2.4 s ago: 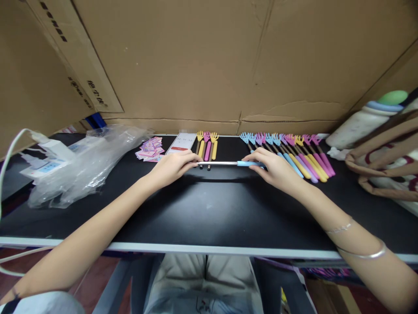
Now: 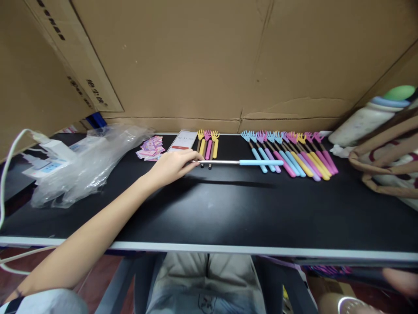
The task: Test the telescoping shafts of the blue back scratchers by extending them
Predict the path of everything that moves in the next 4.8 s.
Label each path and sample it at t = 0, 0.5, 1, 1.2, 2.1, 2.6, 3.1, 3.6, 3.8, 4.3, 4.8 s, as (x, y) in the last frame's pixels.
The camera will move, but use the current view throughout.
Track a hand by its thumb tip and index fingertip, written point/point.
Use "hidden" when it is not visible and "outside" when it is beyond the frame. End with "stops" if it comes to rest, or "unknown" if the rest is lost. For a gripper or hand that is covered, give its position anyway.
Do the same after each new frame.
left hand: (198, 163)/(201, 162) (198, 164)/(200, 162) (198, 164)/(199, 162) (197, 163)/(199, 161) (195, 162)/(192, 161) (194, 161)/(195, 158) (195, 161)/(196, 157) (192, 164)/(190, 162) stops

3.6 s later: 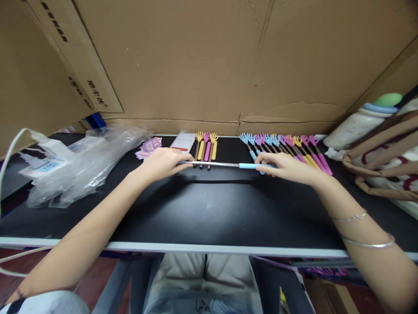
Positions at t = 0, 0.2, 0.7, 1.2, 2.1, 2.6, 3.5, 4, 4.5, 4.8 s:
right hand: (256, 168)/(259, 170) (255, 166)/(257, 169) (254, 164)/(255, 174) (254, 163)/(254, 170) (253, 163)/(254, 170) (254, 164)/(255, 174) (247, 168)/(247, 167) (247, 168)/(248, 174) (252, 163)/(254, 163) (251, 168)/(254, 170)

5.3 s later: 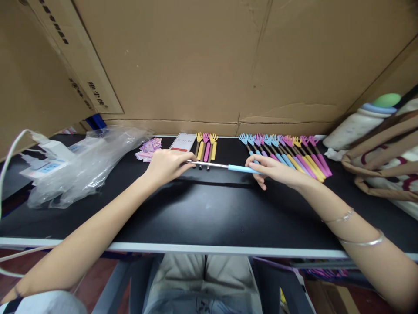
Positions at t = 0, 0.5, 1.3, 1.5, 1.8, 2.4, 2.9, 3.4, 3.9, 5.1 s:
right hand: (248, 164)/(249, 168) (251, 161)/(252, 161) (254, 156)/(256, 158) (254, 154)/(255, 156) (255, 154)/(254, 160) (250, 159)/(252, 159) (252, 163)/(253, 160) (252, 161)/(251, 163) (249, 164)/(250, 160) (243, 169)/(245, 165)

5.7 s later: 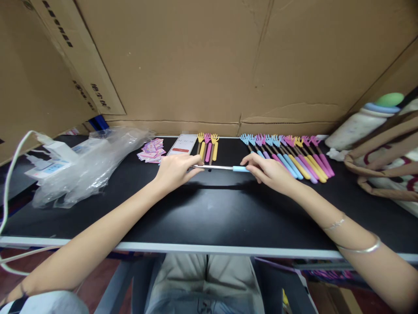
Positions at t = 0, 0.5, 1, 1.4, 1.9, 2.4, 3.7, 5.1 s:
right hand: (247, 166)/(244, 166) (246, 168)/(250, 164) (249, 166)/(250, 166) (248, 170)/(251, 179) (247, 168)/(247, 174) (245, 174)/(248, 170) (251, 164)/(253, 163) (248, 164)/(249, 171)

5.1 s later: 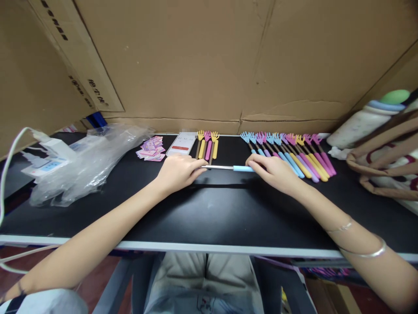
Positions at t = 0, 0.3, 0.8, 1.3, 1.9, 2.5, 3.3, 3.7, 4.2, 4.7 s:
right hand: (249, 162)/(250, 169) (248, 167)/(250, 166) (245, 173)/(246, 172) (245, 172)/(246, 182) (246, 169)/(248, 167) (244, 174)/(247, 184) (246, 169)/(248, 167) (244, 169)/(245, 173) (244, 172)/(245, 179) (245, 168)/(245, 166)

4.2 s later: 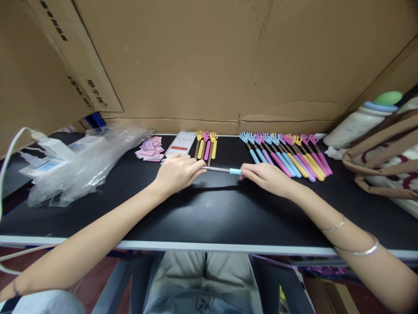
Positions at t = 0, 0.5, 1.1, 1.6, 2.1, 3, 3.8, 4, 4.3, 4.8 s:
blue telescoping back scratcher: (217, 169) (217, 165) (219, 172) (216, 162) (215, 167) (212, 165) (212, 167) (211, 163) (211, 166) (210, 170)
right hand: (242, 171)/(243, 179) (244, 168)/(243, 166) (243, 174)/(246, 186) (247, 163)/(246, 162) (244, 170)/(242, 174) (245, 170)/(244, 167) (243, 165)/(241, 170) (242, 168)/(240, 166) (243, 170)/(243, 169) (242, 173)/(244, 183)

